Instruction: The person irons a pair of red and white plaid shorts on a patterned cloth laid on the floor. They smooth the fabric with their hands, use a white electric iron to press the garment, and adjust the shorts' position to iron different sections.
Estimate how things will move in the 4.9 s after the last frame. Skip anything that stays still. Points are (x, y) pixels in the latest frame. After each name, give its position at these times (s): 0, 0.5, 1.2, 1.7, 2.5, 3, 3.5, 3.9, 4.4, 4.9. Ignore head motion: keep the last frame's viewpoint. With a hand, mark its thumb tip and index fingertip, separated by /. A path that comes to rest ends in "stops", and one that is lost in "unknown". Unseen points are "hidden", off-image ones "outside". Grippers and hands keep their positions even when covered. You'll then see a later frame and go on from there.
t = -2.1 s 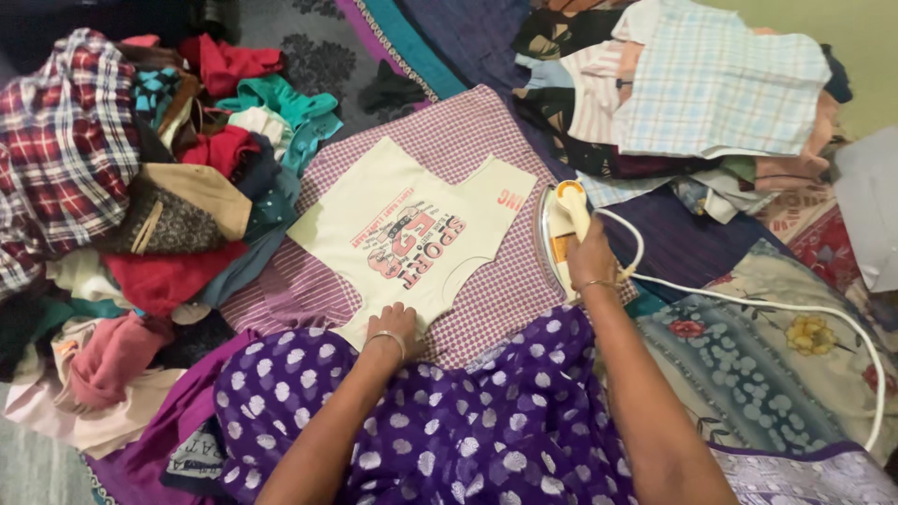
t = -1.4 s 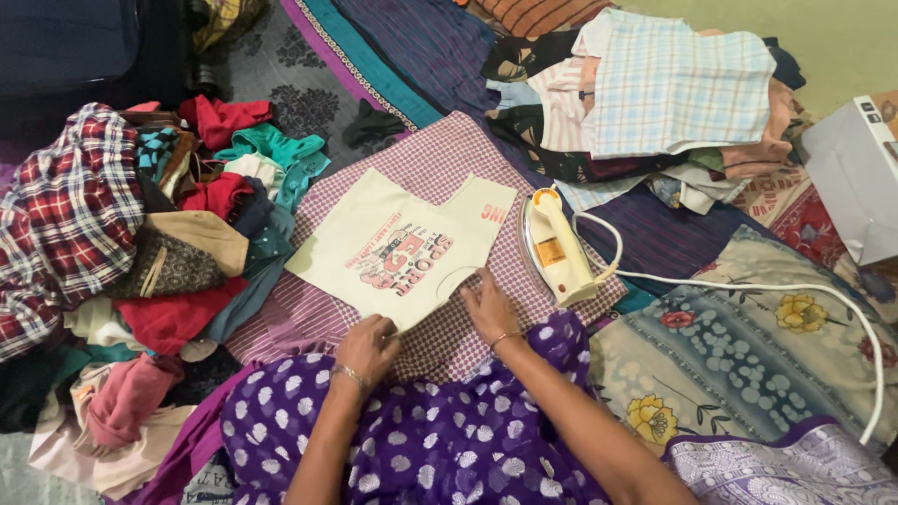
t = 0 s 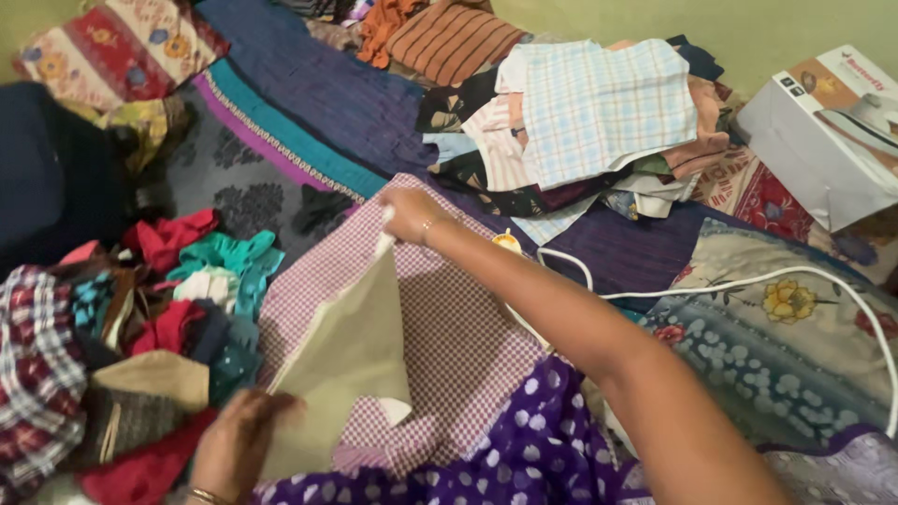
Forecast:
cream printed T-shirt: (341, 358) (473, 39) (579, 123) stops
red and white plaid shorts: (39, 365) (39, 365) (39, 365) (39, 365) (39, 365) outside (321, 403) (359, 377) (417, 392) (425, 407)
left hand: (272, 415)/(291, 402) (435, 110)/(445, 88) (468, 293)/(480, 278) (347, 417)/(348, 398) (151, 413)/(110, 415) outside (99, 381)/(101, 351) (240, 407)/(236, 389) (359, 393)/(347, 379) (390, 412)/(381, 407)
right hand: (391, 224)/(383, 201) (622, 71)/(633, 41) (690, 158)/(709, 139) (355, 443)/(322, 408) outside (366, 395)/(350, 352) (367, 444)/(339, 355) (402, 390)/(366, 361) (446, 377)/(439, 354) (411, 419)/(391, 376)

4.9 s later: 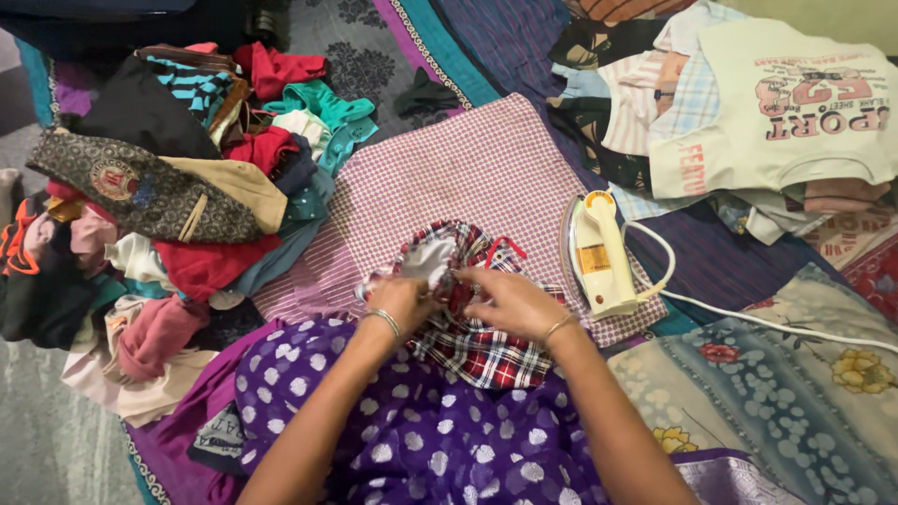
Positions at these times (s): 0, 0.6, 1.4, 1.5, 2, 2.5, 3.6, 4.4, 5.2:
red and white plaid shorts: (470, 316) (488, 297) (413, 245) (404, 238) (378, 236) (446, 264) (502, 235) (447, 4) (454, 187)
left hand: (435, 307)/(427, 300) (438, 287)/(449, 282) (347, 157)/(363, 132) (351, 150)/(360, 121) (279, 102)/(278, 84) (309, 148)/(316, 145) (356, 203)/(346, 166) (300, 16)/outside (357, 251)/(362, 234)
right hand: (466, 312)/(460, 269) (448, 366)/(434, 350) (531, 245)/(495, 220) (505, 271)/(462, 240) (460, 314)/(451, 270) (581, 205)/(588, 171) (688, 127)/(698, 105) (595, 25)/outside (531, 274)/(522, 251)

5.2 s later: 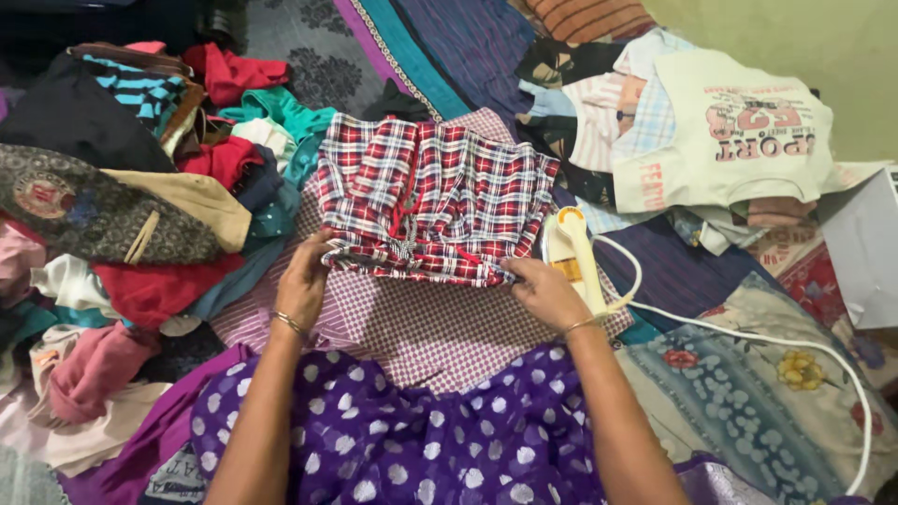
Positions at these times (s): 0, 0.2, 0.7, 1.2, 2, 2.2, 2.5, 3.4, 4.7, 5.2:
red and white plaid shorts: (432, 199) (440, 222) (430, 240) (435, 245) (438, 236) (439, 240) (441, 244) stops
white electric iron: (572, 260) (572, 260) (572, 260) (572, 260) (572, 260) (572, 260) (572, 260) (638, 289) (666, 300) (666, 300)
left hand: (328, 268)/(333, 251) (329, 306)/(336, 290) (391, 316)/(394, 300) (501, 360)/(496, 338) (507, 357)/(499, 331) (507, 357)/(499, 333) (506, 357)/(498, 332) (495, 370)/(496, 334) (498, 369)/(497, 349) (492, 375)/(492, 355)
right hand: (515, 289)/(504, 264) (509, 324)/(501, 303) (595, 258)/(605, 261) (610, 259)/(617, 257) (772, 278)/(774, 281) (862, 350)/(872, 355) (897, 390)/outside (641, 263)/(653, 278) (586, 241)/(607, 228) (584, 230)/(609, 222)

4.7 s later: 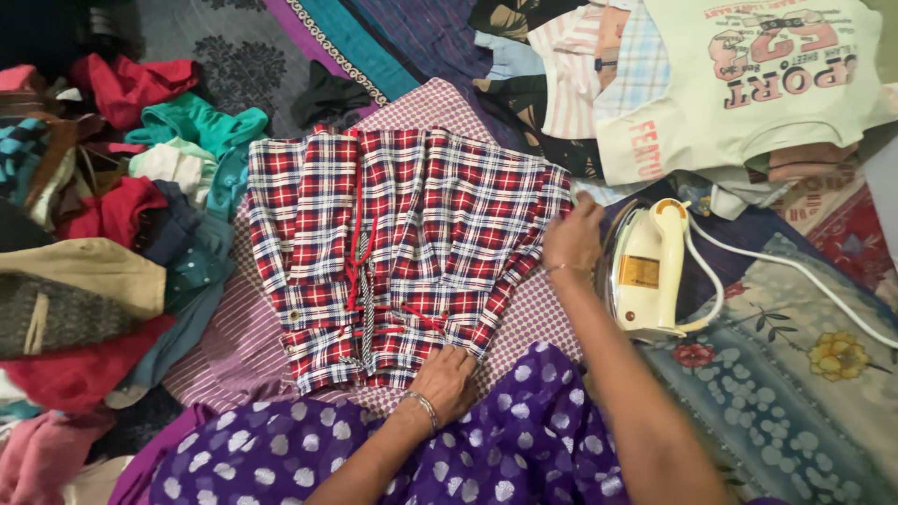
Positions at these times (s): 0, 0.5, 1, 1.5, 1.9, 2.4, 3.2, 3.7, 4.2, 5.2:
red and white plaid shorts: (396, 252) (396, 257) (402, 252) (410, 257) (409, 259) (410, 260) (399, 266) (407, 268) (393, 271) (388, 257)
white electric iron: (648, 271) (648, 271) (648, 271) (648, 271) (648, 271) (648, 271) (648, 271) (651, 268) (593, 262) (520, 220)
left hand: (474, 387)/(470, 365) (468, 394)/(465, 372) (479, 386)/(467, 374) (404, 236)/(376, 211) (371, 218)/(344, 207) (345, 199)/(332, 196) (440, 344)/(419, 303) (475, 417)/(465, 365) (477, 395)/(458, 370) (484, 364)/(434, 311)
right hand: (553, 220)/(574, 201) (549, 206)/(577, 191) (584, 219)/(589, 201) (484, 252)/(527, 226) (487, 255)/(528, 228) (488, 258)/(528, 229) (528, 248)/(551, 219) (655, 243)/(656, 249) (592, 245)/(601, 244) (510, 189)/(521, 193)

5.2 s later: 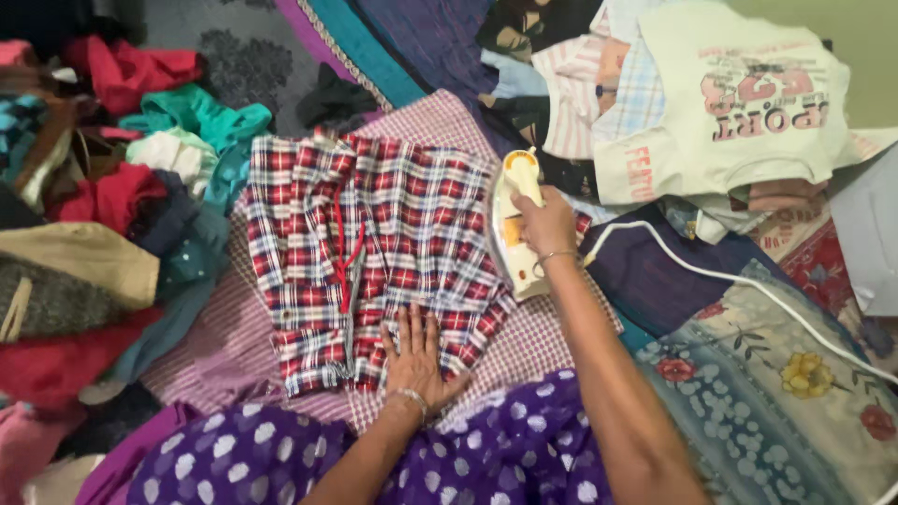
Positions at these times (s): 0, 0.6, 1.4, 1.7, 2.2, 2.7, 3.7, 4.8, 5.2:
red and white plaid shorts: (386, 255) (395, 248) (403, 252) (410, 251) (421, 249) (415, 248) (422, 247) stops
white electric iron: (522, 227) (495, 234) (499, 194) (467, 257) (485, 182) (462, 247) (474, 200) (441, 204) (461, 303)
left hand: (475, 371)/(428, 312) (480, 267)/(455, 244) (512, 191)/(495, 161) (476, 255)/(455, 218) (492, 181)/(475, 145) (467, 251)/(445, 212) (478, 202)/(462, 165) (448, 202)/(431, 174) (468, 302)/(449, 265)
right hand: (515, 196)/(525, 201) (574, 280)/(579, 283) (533, 301)/(556, 250) (516, 317)/(532, 274) stops

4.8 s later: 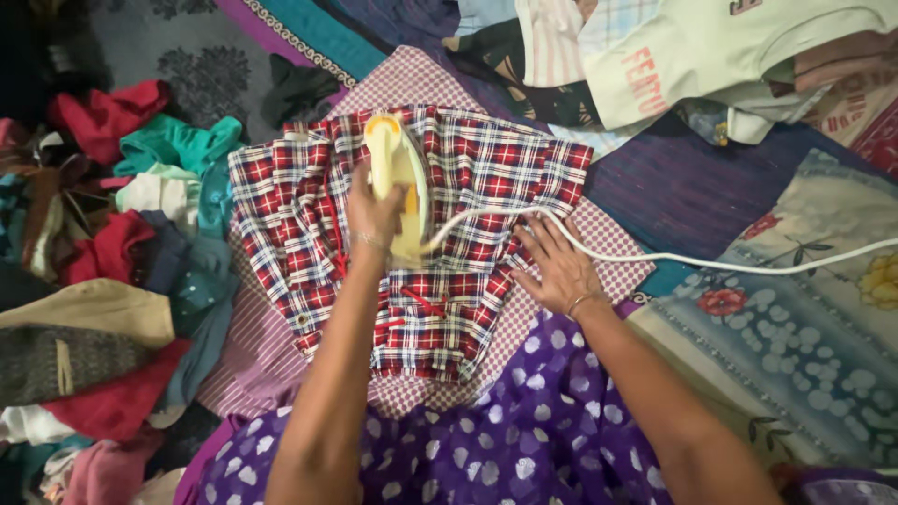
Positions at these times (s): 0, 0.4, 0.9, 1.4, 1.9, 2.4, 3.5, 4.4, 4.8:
white electric iron: (397, 189) (447, 284) (456, 149) (470, 261) (518, 162) (495, 221) (514, 215) (459, 165) (454, 209)
left hand: (401, 186)/(378, 161) (449, 282)/(424, 249) (461, 148)/(435, 115) (475, 259)/(447, 227) (523, 162)/(504, 130) (502, 221)/(475, 185) (518, 215)/(496, 182) (467, 163)/(439, 131) (461, 207)/(428, 175)
right hand: (513, 270)/(519, 223) (514, 272)/(521, 223) (516, 268)/(542, 211) (520, 263)/(556, 206) (557, 244)/(574, 198) (567, 237)/(570, 202) (562, 240)/(571, 204) stops

